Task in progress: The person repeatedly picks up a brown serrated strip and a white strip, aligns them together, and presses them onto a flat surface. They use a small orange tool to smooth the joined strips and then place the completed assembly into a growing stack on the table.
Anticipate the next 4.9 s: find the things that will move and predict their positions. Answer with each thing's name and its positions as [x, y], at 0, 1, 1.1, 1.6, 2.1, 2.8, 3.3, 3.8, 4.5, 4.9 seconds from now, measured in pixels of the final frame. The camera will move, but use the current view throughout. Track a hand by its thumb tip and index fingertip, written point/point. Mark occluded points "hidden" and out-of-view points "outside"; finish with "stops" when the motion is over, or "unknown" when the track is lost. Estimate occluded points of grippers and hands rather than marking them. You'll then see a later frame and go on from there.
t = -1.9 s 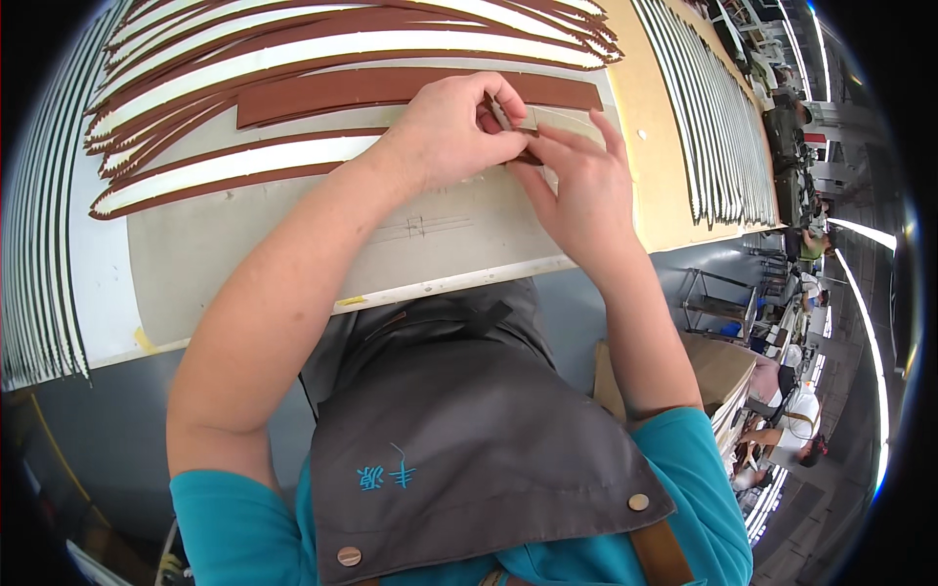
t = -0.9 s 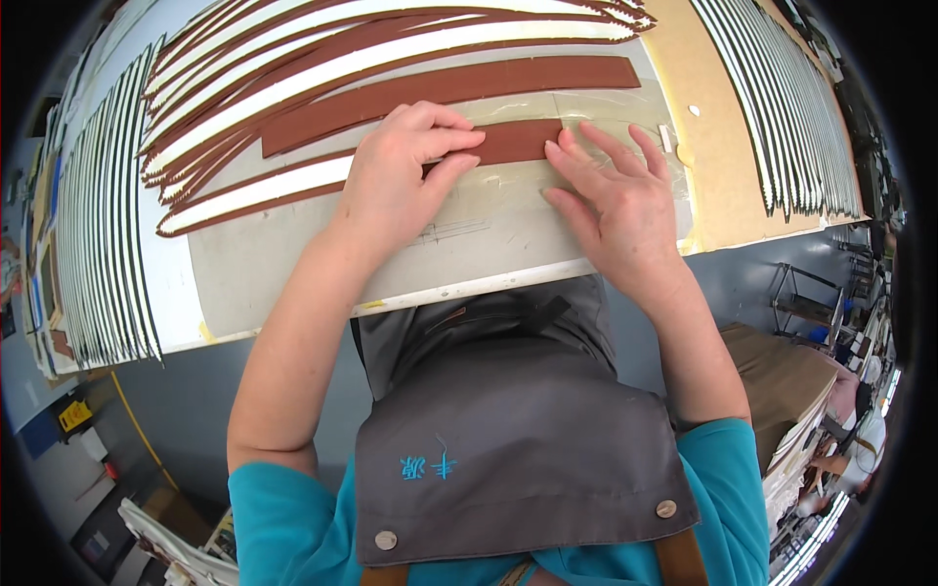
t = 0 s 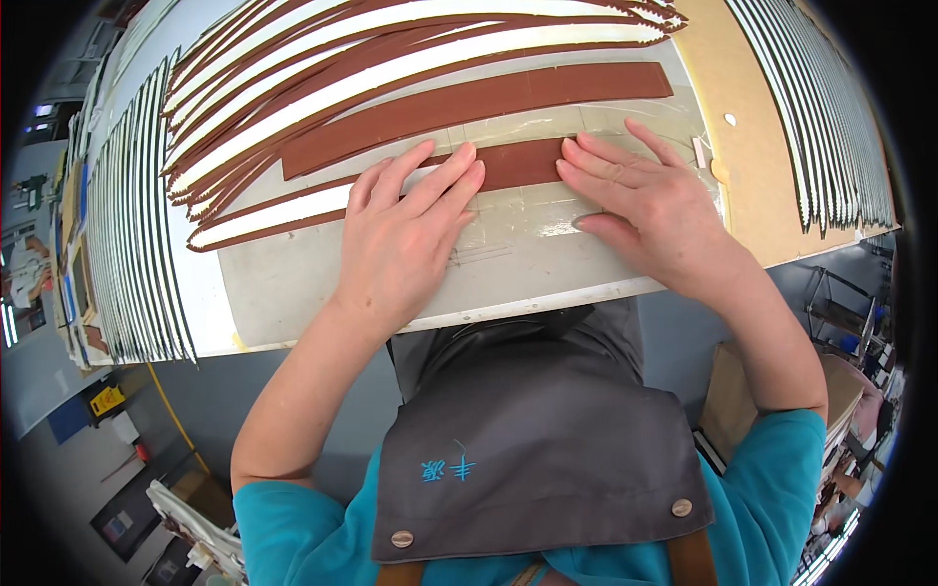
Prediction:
small orange chalk-like tool: [720, 171] [720, 171] [720, 171] [720, 171] [720, 171] [720, 171] [720, 171] [720, 171] [519, 133] [499, 140]
left hand: [462, 219]/[475, 174] [478, 174]/[495, 145] [476, 191]/[493, 160] [474, 196]/[495, 161] [465, 199]/[483, 163] [453, 226]/[470, 175] [473, 234]/[476, 182] [473, 229]/[477, 178] [481, 226]/[475, 178] [489, 227]/[478, 177]
right hand: [587, 220]/[567, 166] [583, 166]/[584, 130] [583, 202]/[579, 166] [580, 214]/[579, 170] [574, 217]/[571, 168] [584, 196]/[576, 162] [594, 195]/[585, 163] [725, 166]/[740, 151] [518, 126]/[523, 117] [494, 130]/[507, 125]

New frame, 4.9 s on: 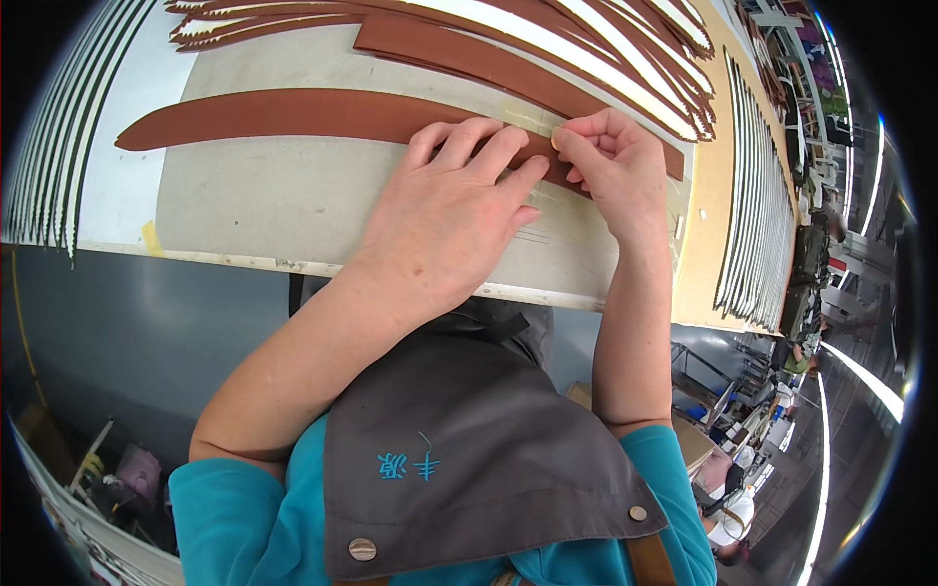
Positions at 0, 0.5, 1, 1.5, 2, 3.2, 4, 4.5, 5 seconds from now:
brown serrated strip with white lining: [410, 122] [410, 122] [410, 122] [410, 122] [410, 122] [426, 120] [525, 141] outside [458, 143]
small orange chalk-like tool: [555, 144] [557, 145] [567, 173] [546, 183] [544, 184] [697, 247] stops
left hand: [526, 212]/[538, 164] [529, 215]/[538, 165] [518, 206]/[533, 163] [510, 199]/[529, 162] [513, 199]/[529, 161] [553, 193]/[571, 164] [694, 156]/[688, 148] unknown
right hand: [556, 133]/[562, 135] [558, 136]/[562, 138] [571, 165]/[576, 165] [549, 175]/[552, 176] [548, 175]/[550, 176] [578, 150]/[593, 145] [686, 255]/[698, 208] [685, 201]/[696, 167] [601, 252]/[625, 215]

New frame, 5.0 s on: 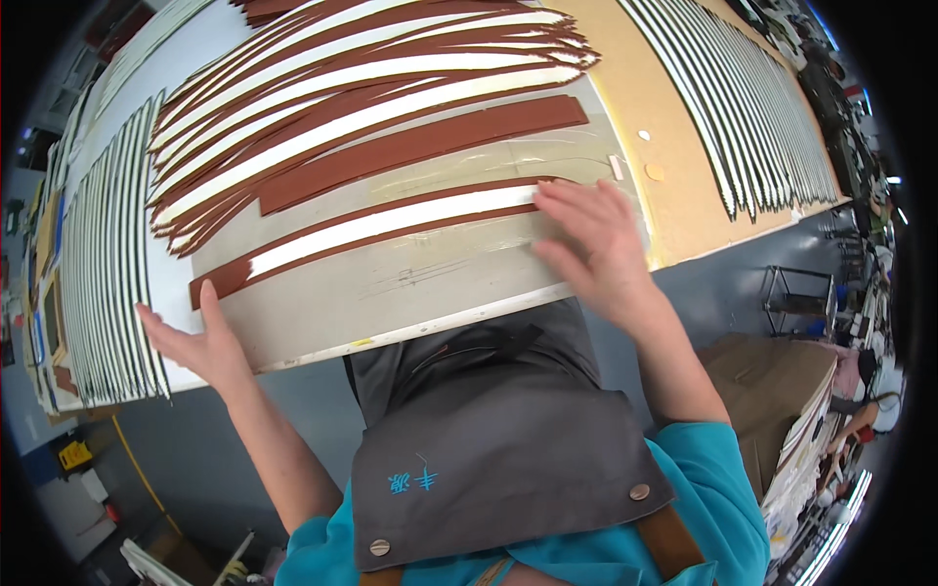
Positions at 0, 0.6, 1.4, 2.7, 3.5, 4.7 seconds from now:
brown serrated strip with white lining: [393, 220] [441, 203] [429, 203] [404, 206] [363, 221] [373, 217]
left hand: [203, 283]/[150, 294] [461, 261]/[470, 212] [483, 215]/[503, 190] [489, 204]/[519, 183] [499, 180]/[492, 160] [433, 218]/[443, 192]
right hand: [548, 239]/[546, 193] [565, 232]/[571, 180] [568, 230]/[571, 183] [545, 173]/[549, 161] [518, 198]/[520, 178] [508, 246]/[508, 194]

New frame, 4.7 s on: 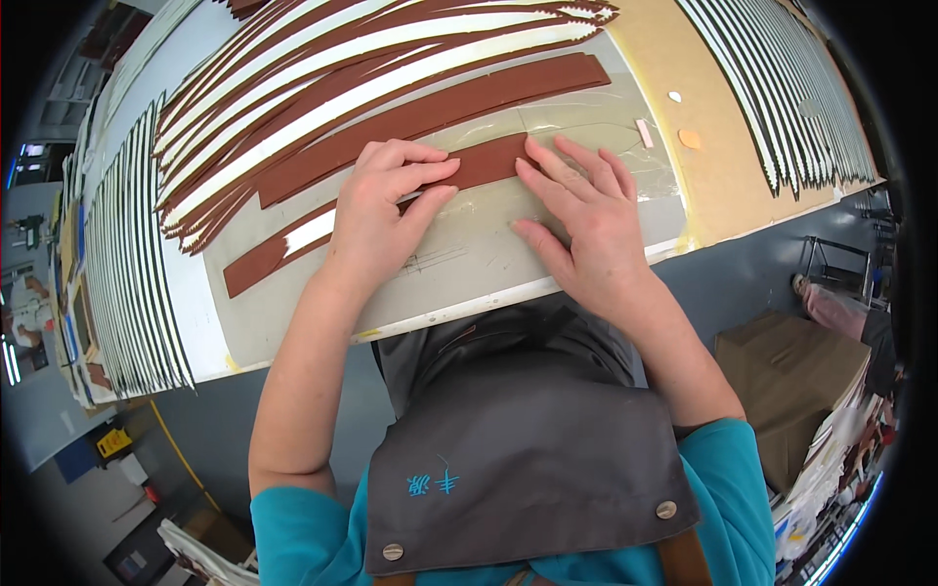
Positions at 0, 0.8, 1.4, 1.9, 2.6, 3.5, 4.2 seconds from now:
brown serrated strip with white lining: [378, 198] [366, 207] [371, 201] [384, 169] [375, 200] stops
left hand: [444, 194]/[453, 166] [410, 225]/[424, 187] [418, 214]/[420, 181] [422, 174]/[419, 155] [426, 207]/[438, 184] [435, 238]/[430, 190] [437, 238]/[429, 191]
right hand: [528, 222]/[524, 165] [541, 208]/[519, 158] [547, 184]/[524, 152] [523, 151]/[523, 131] [544, 202]/[531, 165] [572, 182]/[562, 147] [690, 148]/[698, 139]

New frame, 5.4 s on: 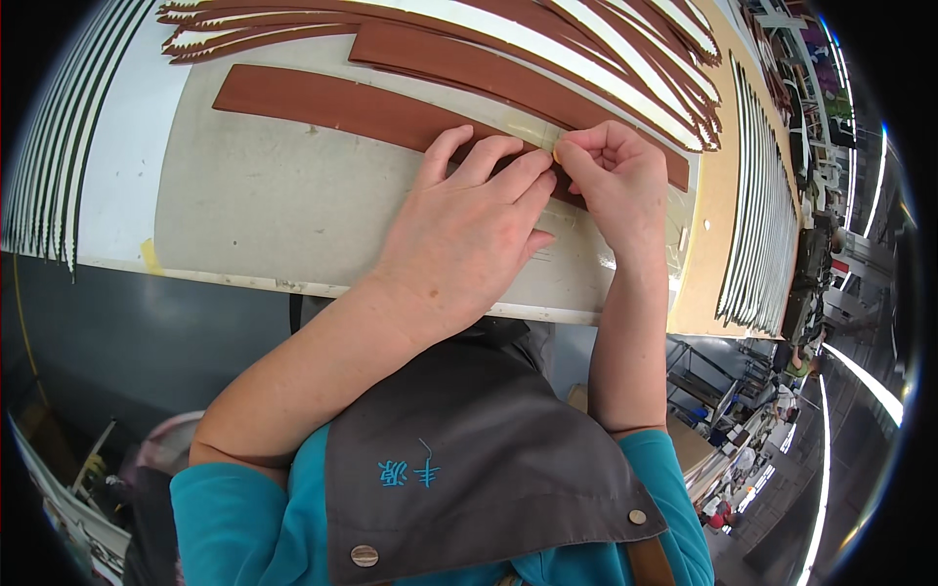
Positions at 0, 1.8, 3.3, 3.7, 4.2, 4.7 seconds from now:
small orange chalk-like tool: [557, 154] [672, 246] hidden hidden hidden hidden
brown serrated strip with white lining: hidden hidden [491, 39] [497, 49] [514, 34] [482, 34]
left hand: [539, 236]/[549, 180] [517, 208]/[538, 174] [460, 66]/[465, 28] [478, 46]/[490, 24] [508, 25]/[507, 17] [408, 18]/outside
right hand: [563, 145]/[562, 148] [670, 239]/[671, 241] [664, 151]/[670, 144] [669, 152]/[686, 136] [681, 154]/[688, 149] [703, 162]/[705, 158]

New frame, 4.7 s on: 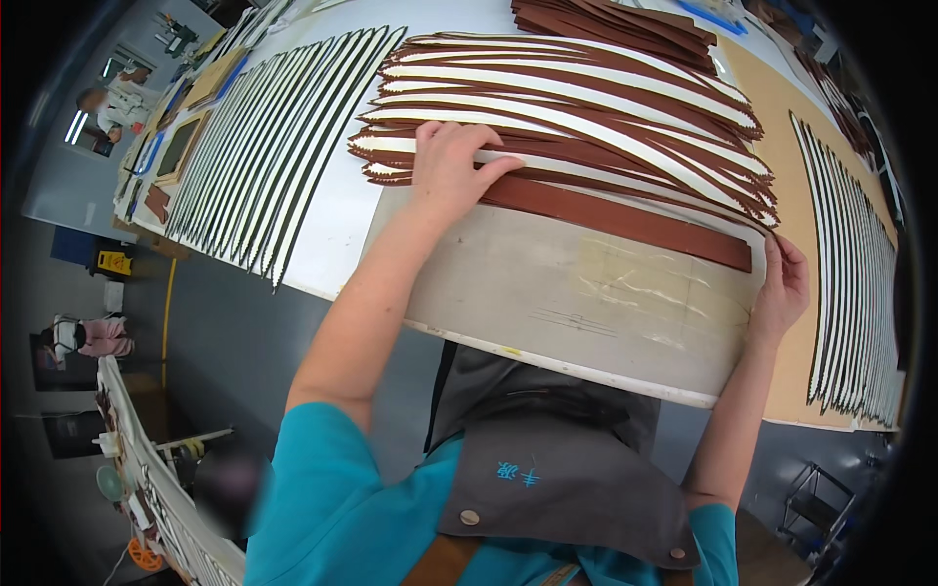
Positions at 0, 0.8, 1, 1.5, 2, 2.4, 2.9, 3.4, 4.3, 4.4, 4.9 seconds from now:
brown serrated strip with white lining: [572, 170] [577, 153] [579, 154] [582, 174] [589, 111] [570, 279] [579, 285] [606, 268] [599, 269] stops
left hand: [517, 164]/[495, 151] [496, 136]/[467, 144] [491, 137]/[464, 145] [476, 175]/[451, 159] [427, 93]/[421, 92] [387, 232]/[383, 224] [579, 348]/[612, 308] [605, 329]/[632, 291] [633, 310]/[650, 292] [643, 307]/[662, 295] [644, 305]/[667, 296]
right hand: [770, 241]/[774, 236] [765, 242]/[770, 239] [765, 241]/[770, 238] [786, 246]/[790, 242] [784, 244]/[789, 237] [740, 299]/[744, 287] [693, 350]/[713, 318] [693, 348]/[733, 319] stops

